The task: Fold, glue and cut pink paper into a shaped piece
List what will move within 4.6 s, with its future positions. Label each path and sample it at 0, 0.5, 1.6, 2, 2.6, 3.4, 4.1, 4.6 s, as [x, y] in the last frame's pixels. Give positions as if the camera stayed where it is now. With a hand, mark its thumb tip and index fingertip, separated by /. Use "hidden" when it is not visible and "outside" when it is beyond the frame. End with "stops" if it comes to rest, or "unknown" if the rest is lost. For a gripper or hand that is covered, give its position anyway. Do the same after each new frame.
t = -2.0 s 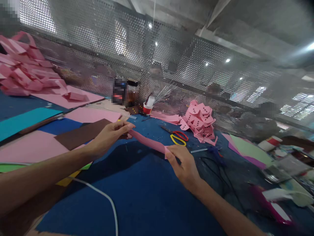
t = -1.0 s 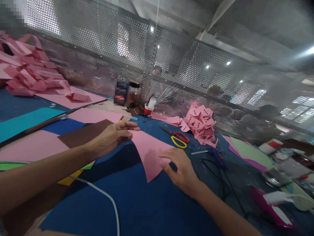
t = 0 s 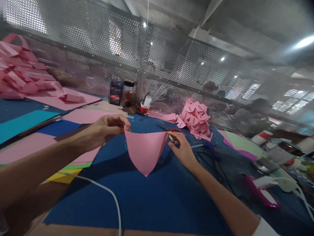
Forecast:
folded pink paper sheet: [146, 149] [148, 146] [150, 147] [148, 149] [134, 151] stops
scissors with red and yellow handles: [171, 134] [171, 134] [172, 133] [169, 133] [154, 143] [157, 138] [172, 146] [177, 150]
left hand: [127, 131]/[127, 127] [127, 123]/[126, 123] [137, 156]/[146, 152] [143, 147]/[147, 145] [158, 144]/[152, 158] [159, 140]/[162, 145] [174, 149]/[173, 165] [177, 153]/[175, 169]
right hand: [171, 143]/[168, 132] [181, 135]/[177, 132] [176, 133]/[175, 133] [175, 133]/[174, 131] [163, 142]/[163, 138] [171, 139]/[169, 134] unknown

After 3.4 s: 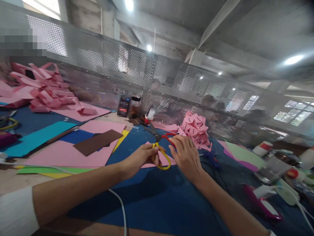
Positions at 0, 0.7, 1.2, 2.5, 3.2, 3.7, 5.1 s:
folded pink paper sheet: [147, 155] [147, 155] [147, 155] [155, 156] [153, 157] [151, 157] [155, 161]
scissors with red and yellow handles: [161, 146] [174, 152] [177, 155] [194, 152] [197, 153] [200, 161] [199, 168]
left hand: [163, 146]/[165, 152] [175, 154]/[174, 169] [178, 157]/[177, 172] [146, 147]/[150, 141] [149, 144]/[150, 145] [146, 142]/[147, 142] [145, 151]/[150, 149]

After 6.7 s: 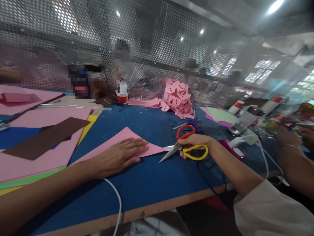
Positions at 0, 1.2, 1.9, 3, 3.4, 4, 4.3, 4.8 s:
folded pink paper sheet: [124, 139] [124, 139] [123, 138] [120, 138] [120, 138] [116, 136] [133, 148] [125, 151]
scissors with red and yellow handles: [184, 146] [192, 153] [193, 156] [147, 118] [141, 117] [146, 119] [148, 117] [148, 117]
left hand: [139, 161]/[151, 148] [139, 159]/[152, 153] [139, 159]/[152, 152] [139, 160]/[151, 152] [139, 159]/[149, 154] [134, 148]/[143, 144] [123, 139]/[128, 129] [121, 128]/[123, 116]
right hand: [178, 142]/[177, 149] [180, 146]/[180, 154] [181, 147]/[181, 155] [157, 116]/[153, 109] [150, 116]/[149, 109] [154, 122]/[154, 115] [148, 130]/[148, 127] [150, 134]/[147, 128]

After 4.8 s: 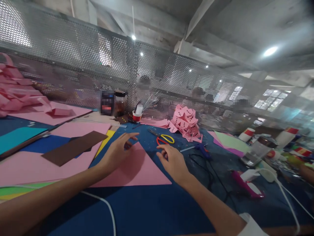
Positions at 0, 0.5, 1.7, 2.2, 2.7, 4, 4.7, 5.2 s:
folded pink paper sheet: [135, 168] [133, 157] [156, 151] [142, 158] [143, 173] [141, 183] [142, 182] [141, 184]
left hand: [135, 145]/[139, 135] [136, 141]/[137, 131] [154, 168]/[146, 167] [133, 133]/[127, 132] [122, 151]/[122, 148] [147, 164]/[147, 155] [145, 156]/[149, 151] [145, 157]/[150, 150]
right hand: [159, 153]/[158, 148] [155, 154]/[153, 161] [156, 157]/[150, 158] [167, 151]/[165, 148] [168, 156]/[167, 153] [162, 155]/[163, 159] [155, 147]/[158, 153] [153, 144]/[157, 151]

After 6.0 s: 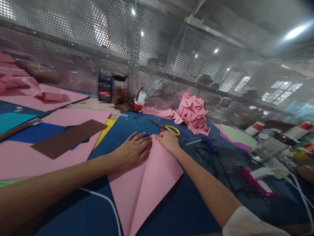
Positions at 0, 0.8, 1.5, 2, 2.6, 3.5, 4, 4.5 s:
right hand: [157, 136]/[158, 141] [153, 136]/[157, 142] [154, 137]/[157, 142] [155, 138]/[157, 143] [162, 144]/[166, 152] stops

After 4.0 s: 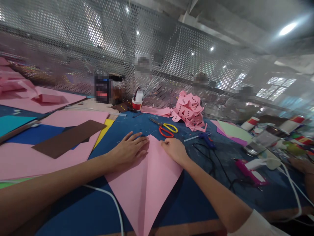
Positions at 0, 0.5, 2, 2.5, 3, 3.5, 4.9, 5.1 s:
left hand: [146, 151]/[150, 142] [146, 152]/[150, 141] [146, 152]/[150, 141] [142, 162]/[148, 148] stops

